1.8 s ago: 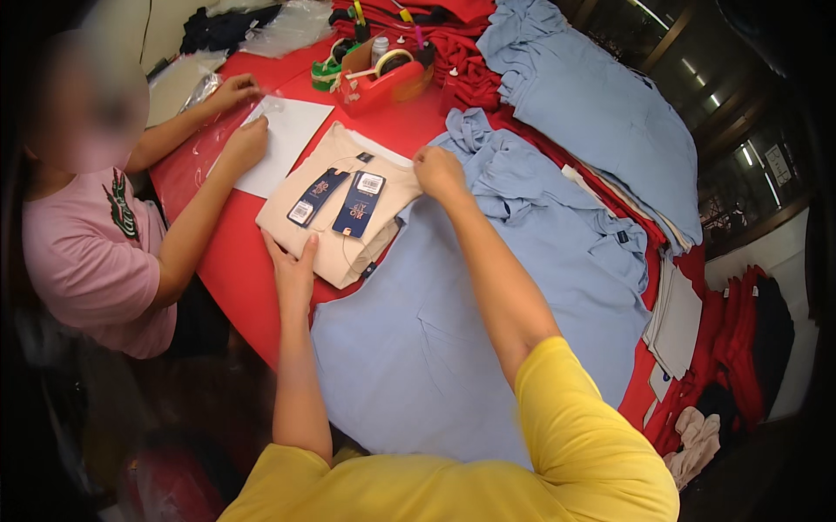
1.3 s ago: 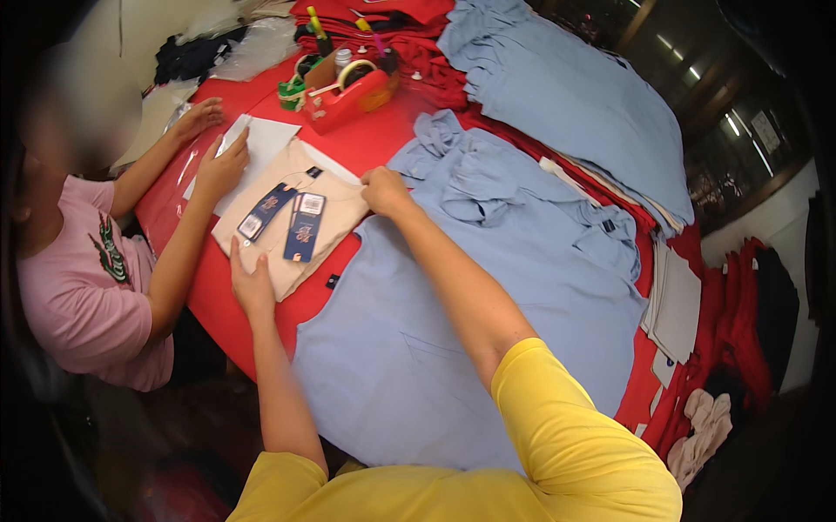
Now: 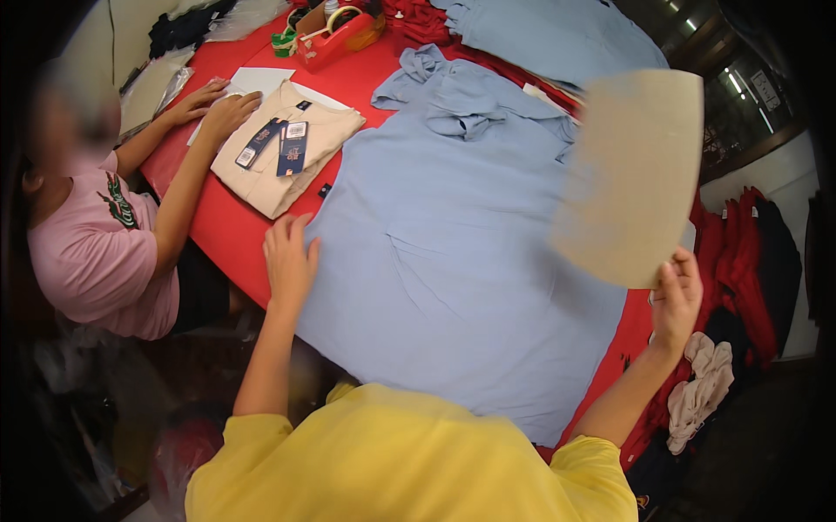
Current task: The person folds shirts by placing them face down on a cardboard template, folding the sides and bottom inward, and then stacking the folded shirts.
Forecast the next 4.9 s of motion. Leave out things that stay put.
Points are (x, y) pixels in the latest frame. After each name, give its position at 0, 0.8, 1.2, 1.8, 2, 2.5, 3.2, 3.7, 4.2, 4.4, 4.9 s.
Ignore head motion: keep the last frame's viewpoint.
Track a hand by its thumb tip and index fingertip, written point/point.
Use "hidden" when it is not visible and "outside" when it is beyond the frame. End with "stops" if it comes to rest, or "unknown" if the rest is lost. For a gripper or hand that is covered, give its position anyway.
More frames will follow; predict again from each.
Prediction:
light blue shirt: (451, 268) (451, 268) (451, 268) (451, 268) (466, 258) (463, 279) (465, 309) (465, 312) (468, 319) stops
cardboard template sheet: (631, 179) (382, 226) (378, 224) (387, 222) (377, 224) (374, 228) (325, 200) (425, 266) stops
left hand: (310, 236)/(306, 215) (379, 231)/(367, 197) (387, 229)/(370, 192) (395, 233)/(370, 188) (389, 235)/(362, 192) (381, 236)/(361, 196) (354, 221)/(375, 201) (342, 212)/(354, 200) (342, 225)/(357, 207) stops
right hand: (651, 256)/(646, 241) (463, 191)/(456, 187) (464, 195)/(457, 189) (486, 122)/(485, 111) (455, 119)/(454, 110) (432, 212)/(419, 200) (595, 267)/(596, 255) (623, 355)/(630, 333) (586, 355)/(594, 364) (586, 352)/(593, 358) (609, 344)/(617, 343)

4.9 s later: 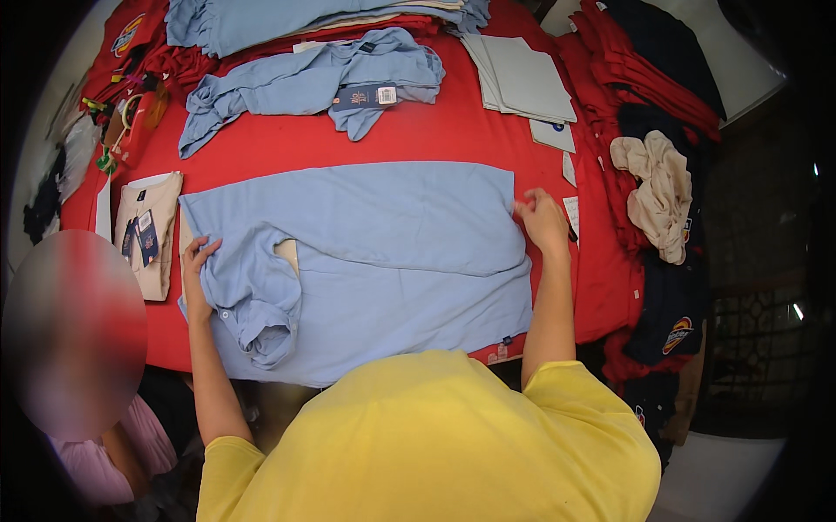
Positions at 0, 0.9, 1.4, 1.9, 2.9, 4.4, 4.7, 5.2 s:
light blue shirt: (366, 268) (344, 265) (348, 275) (351, 270) (354, 221) (286, 219) (320, 216) (330, 222)
left hand: (216, 263)/(217, 242) (218, 259)/(226, 242) (224, 261)/(220, 245) (232, 269)/(224, 248) (215, 242)/(207, 228) (207, 251)/(203, 237) (201, 261)/(210, 250) (269, 209)/(268, 197)
right hand: (519, 203)/(529, 197) (433, 216)/(438, 194) (390, 223)/(395, 211) (377, 340)/(361, 324) (547, 213)/(548, 209) (300, 128)/(289, 120) (402, 245)/(399, 234) (405, 212)/(419, 182)

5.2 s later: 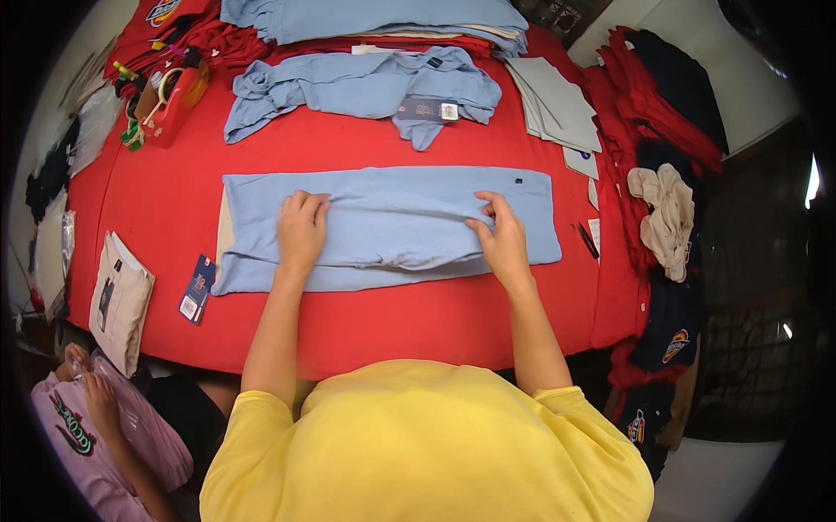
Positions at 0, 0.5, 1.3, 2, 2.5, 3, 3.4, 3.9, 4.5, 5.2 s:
light blue shirt: (389, 227) (396, 227) (366, 227) (306, 222) (287, 231) (377, 233) (375, 226) (374, 234) (371, 232) (287, 277)
cardboard template sheet: (225, 224) (225, 224) (225, 224) hidden hidden (373, 306) (381, 309) (345, 296) (313, 251) (281, 199)
left hand: (327, 208)/(326, 196) (447, 240)/(451, 212) (435, 233)/(437, 217) (280, 209)/(261, 193) (231, 233)/(223, 235) (335, 289)/(315, 284) (303, 257)/(291, 260) (307, 237)/(303, 244) (308, 272)/(293, 263) (223, 206)/(221, 207)
right hand: (466, 225)/(478, 198) (534, 234)/(548, 228) (494, 217)/(494, 213) (464, 223)/(452, 214) (388, 215)/(386, 191) (370, 218)/(377, 174) (357, 283)/(355, 242) (405, 298)/(409, 295) (421, 314)/(407, 298) (350, 204)/(341, 201)

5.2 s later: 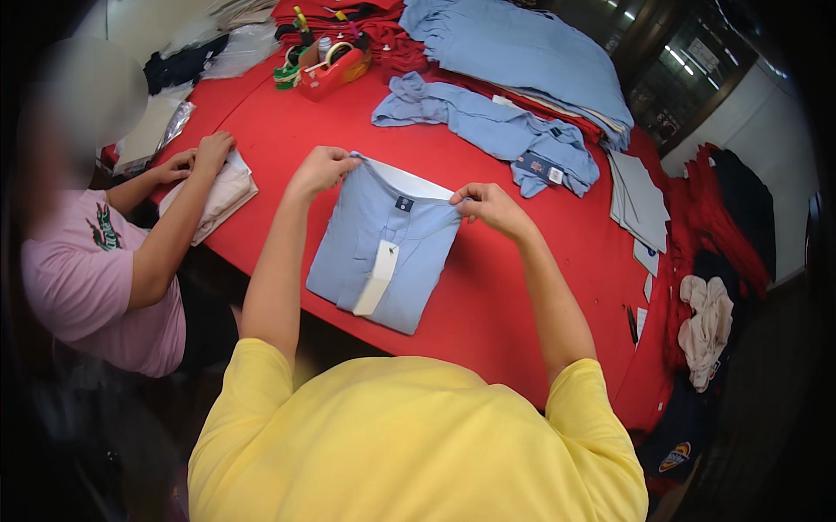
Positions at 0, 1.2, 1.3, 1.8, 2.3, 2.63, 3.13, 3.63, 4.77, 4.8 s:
light blue shirt: (384, 245) (322, 200) (316, 203) (303, 198) stops
cardboard template sheet: (408, 183) (352, 147) (347, 149) (337, 150) (324, 152) stops
light blue shirt: (494, 127) (494, 127) (494, 127) (494, 127) (488, 133) (498, 120) (478, 225) (480, 218) (509, 317) (501, 318)
light blue shirt: hidden hidden hidden (409, 93) (409, 93) (418, 96) (417, 165) (412, 168) (503, 205) (505, 205)
left hand: (358, 165)/(353, 167) (327, 195)/(307, 183) (333, 196)/(309, 188) (384, 191)/(383, 168) (303, 437)/(246, 440) (386, 453)/(326, 505) (377, 515)/outside (412, 306)/(409, 297) (472, 224)/(477, 202) (478, 219)/(484, 202)
right hand: (464, 209)/(456, 205) (438, 180)/(403, 169) (482, 234)/(447, 235) (433, 202)/(421, 193) (532, 133)/(535, 119) (544, 130)/(545, 124) (433, 284)/(429, 276) (521, 160)/(519, 157) (602, 331)/(585, 333) (579, 339)/(564, 338)

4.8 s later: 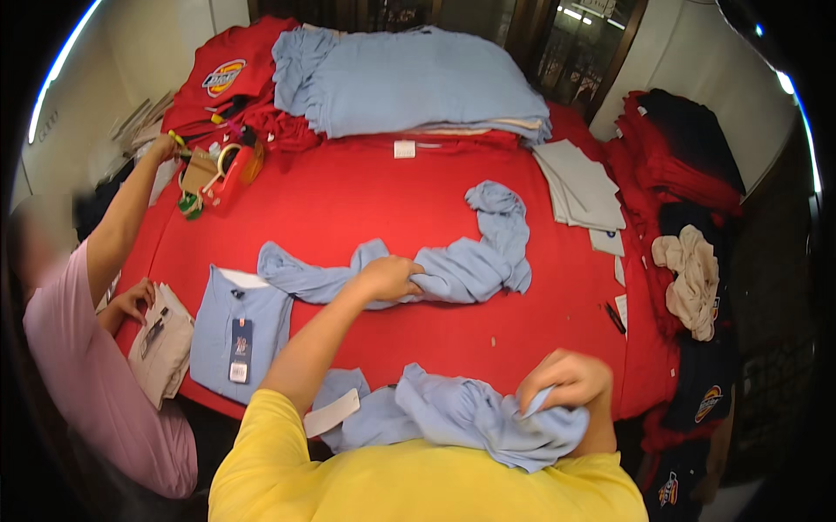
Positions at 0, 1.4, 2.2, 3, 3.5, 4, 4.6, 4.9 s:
light blue shirt: (457, 415) (410, 301) (418, 393) (446, 258) (447, 314) (451, 336) (442, 321) (440, 325)
light blue shirt: (438, 268) (415, 116) stops
left hand: (416, 291)/(418, 269) (323, 353)/(314, 335) (236, 375)/(243, 359) (252, 361)/(247, 338) (324, 396)/(303, 394) (322, 413)/(312, 404) (348, 324)/(342, 306) (343, 253)/(330, 237)
right hand: (545, 407)/(529, 410) (541, 316)/(541, 308) (719, 300)/(719, 270) (620, 322)/(618, 312) (600, 357)/(600, 341) (571, 379)/(582, 361) (554, 249)/(551, 232) (542, 236)/(557, 228)

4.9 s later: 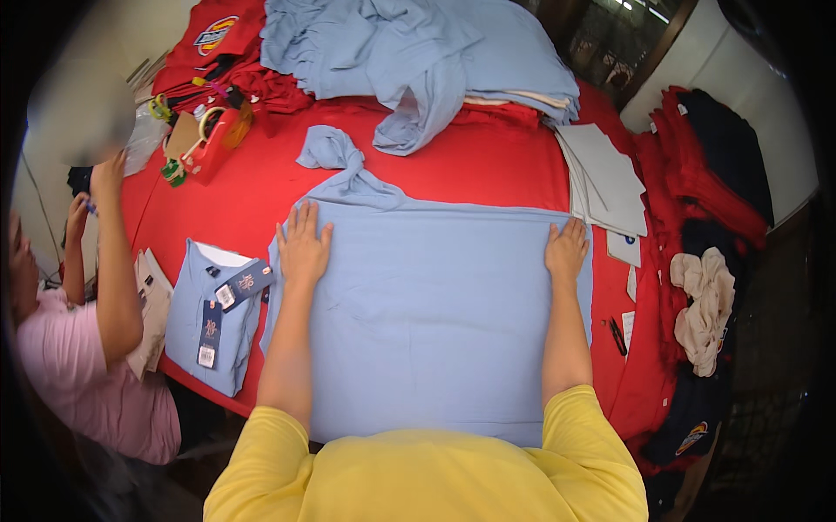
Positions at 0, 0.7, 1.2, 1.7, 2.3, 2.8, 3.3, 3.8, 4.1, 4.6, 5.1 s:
light blue shirt: (428, 313) (445, 293) (430, 302) (437, 309) (437, 309) (437, 309) (437, 309) (444, 303) (415, 330) (431, 336) (442, 346)
cardboard template sheet: (604, 179) (605, 180) (625, 139) (385, 329) (338, 307) (333, 312) (339, 306) (345, 302) (354, 336) (283, 320) (391, 340)
left hand: (327, 227)/(315, 209) (349, 122)/(347, 122) (323, 222)/(321, 201) (275, 303)/(249, 266) (278, 349)/(271, 336) (332, 346)/(314, 325) (356, 300)/(329, 271) (360, 301)/(331, 270) (353, 311)/(323, 281) (328, 305)/(320, 274) (322, 307)/(323, 309)
right hand: (553, 228)/(572, 221) (592, 192)/(601, 183) (657, 198)/(659, 183) (463, 290)/(452, 286) (380, 248)/(372, 244) (378, 248)/(372, 242) (381, 249)/(375, 243) (393, 187)/(400, 171) (335, 227)/(328, 209) (350, 364)/(346, 342) (582, 247)/(581, 236)

